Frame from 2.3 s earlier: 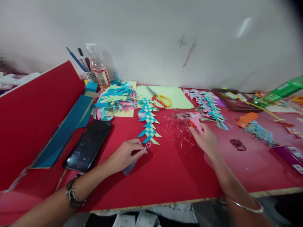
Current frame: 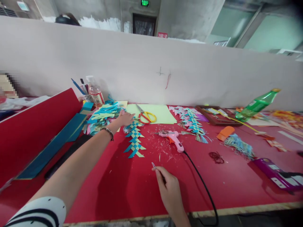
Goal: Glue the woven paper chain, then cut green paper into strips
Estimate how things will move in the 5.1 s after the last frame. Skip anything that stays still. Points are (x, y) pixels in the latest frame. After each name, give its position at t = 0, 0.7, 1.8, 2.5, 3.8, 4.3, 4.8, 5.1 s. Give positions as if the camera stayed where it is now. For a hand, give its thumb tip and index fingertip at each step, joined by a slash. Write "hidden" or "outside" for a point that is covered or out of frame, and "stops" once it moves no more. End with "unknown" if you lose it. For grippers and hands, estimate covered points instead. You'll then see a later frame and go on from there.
blue and green woven paper chain: (134, 135) (135, 141) (114, 163) stops
light blue tassel: (160, 175) (162, 174) (164, 174) (161, 161) (162, 161) stops
left hand: (135, 120)/(135, 116) (136, 117)/(136, 114) (108, 166)/(113, 156) (130, 171)/(138, 166) (135, 178)/(142, 171) (135, 178)/(142, 170) (135, 178)/(142, 170) (134, 176)/(142, 170)
right hand: (158, 171)/(152, 169) (160, 170)/(153, 170) (157, 172)/(156, 172) (149, 173)/(145, 173) (149, 171)/(145, 170) (147, 171)/(144, 168) stops

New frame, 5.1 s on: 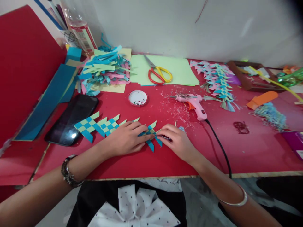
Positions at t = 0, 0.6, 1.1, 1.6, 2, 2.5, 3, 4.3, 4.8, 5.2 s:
light blue tassel: (181, 129) (181, 130) (181, 129) (180, 129) (181, 129) (180, 129) (179, 129) (171, 141) stops
right hand: (159, 137)/(156, 137) (159, 136)/(157, 137) (158, 136)/(156, 137) (162, 136)/(160, 138) (158, 137)/(155, 136) (158, 136)/(156, 137) (159, 136)/(157, 135) (169, 127)/(167, 130) (171, 128)/(169, 135) (160, 135)/(158, 135)

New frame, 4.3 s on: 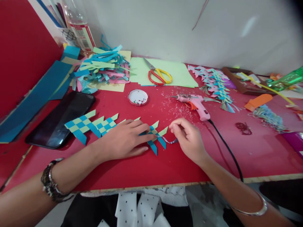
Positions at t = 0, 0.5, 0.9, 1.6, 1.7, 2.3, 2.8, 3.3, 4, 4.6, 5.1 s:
light blue tassel: (176, 141) (176, 141) (176, 141) (185, 129) (185, 128) (186, 129) (186, 129) (186, 129) hidden hidden (186, 130)
left hand: (148, 148)/(155, 138) (148, 148)/(156, 138) (148, 148)/(156, 138) (148, 147)/(155, 138) (148, 147)/(155, 138) (149, 149)/(157, 137) (149, 147)/(156, 137) (149, 147)/(156, 138) (150, 150)/(156, 137) (150, 152)/(157, 137) (153, 163)/(157, 137)
right hand: (173, 126)/(171, 129) (176, 126)/(173, 134) (164, 135)/(162, 134) (160, 136)/(157, 138) (160, 136)/(157, 136) (163, 136)/(159, 138) (165, 138)/(158, 140) (168, 136)/(160, 137) (160, 135)/(159, 139) (165, 134)/(159, 135) (164, 139)/(159, 142)

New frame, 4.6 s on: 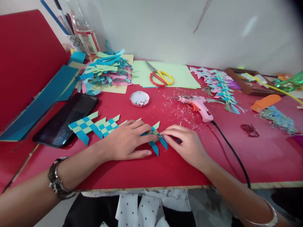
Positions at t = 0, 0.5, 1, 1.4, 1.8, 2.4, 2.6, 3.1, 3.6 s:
left hand: (150, 153)/(158, 138) (154, 164)/(158, 138) (153, 166)/(156, 137) (153, 162)/(156, 137) (152, 162)/(158, 138) (151, 161)/(159, 138) (151, 160)/(158, 138) (151, 155)/(156, 136) (148, 150)/(151, 138)
right hand: (166, 135)/(159, 136) (165, 140)/(160, 143) (162, 138)/(157, 138) (160, 137)/(158, 140) (162, 137)/(160, 138) (165, 137)/(161, 140) (164, 139)/(160, 142) (166, 140)/(159, 139) (167, 138)/(158, 138)

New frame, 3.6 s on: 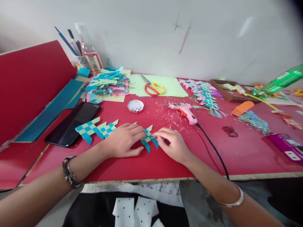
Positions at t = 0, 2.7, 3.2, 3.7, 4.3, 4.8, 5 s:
light blue tassel: (176, 132) (193, 210) stops

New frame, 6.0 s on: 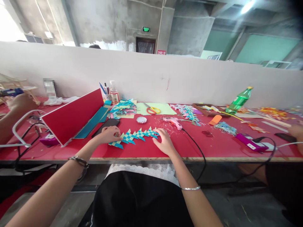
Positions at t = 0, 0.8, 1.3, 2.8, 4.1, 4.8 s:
blue and green woven paper chain: (134, 136) (137, 121) (149, 111) (133, 84) (152, 88) (171, 76)
light blue tassel: (165, 133) (165, 133) hidden (146, 136) (141, 125) (158, 122)
left hand: (123, 139)/(118, 138) (122, 114)/(129, 122) (143, 118)/(144, 117) (134, 89)/(133, 93) (147, 104)/(149, 105) (155, 122)/(156, 126)
right hand: (154, 138)/(153, 131) (145, 130)/(143, 132) (150, 120)/(145, 120) (147, 133)/(145, 134) (153, 104)/(153, 104) (169, 95)/(168, 95)

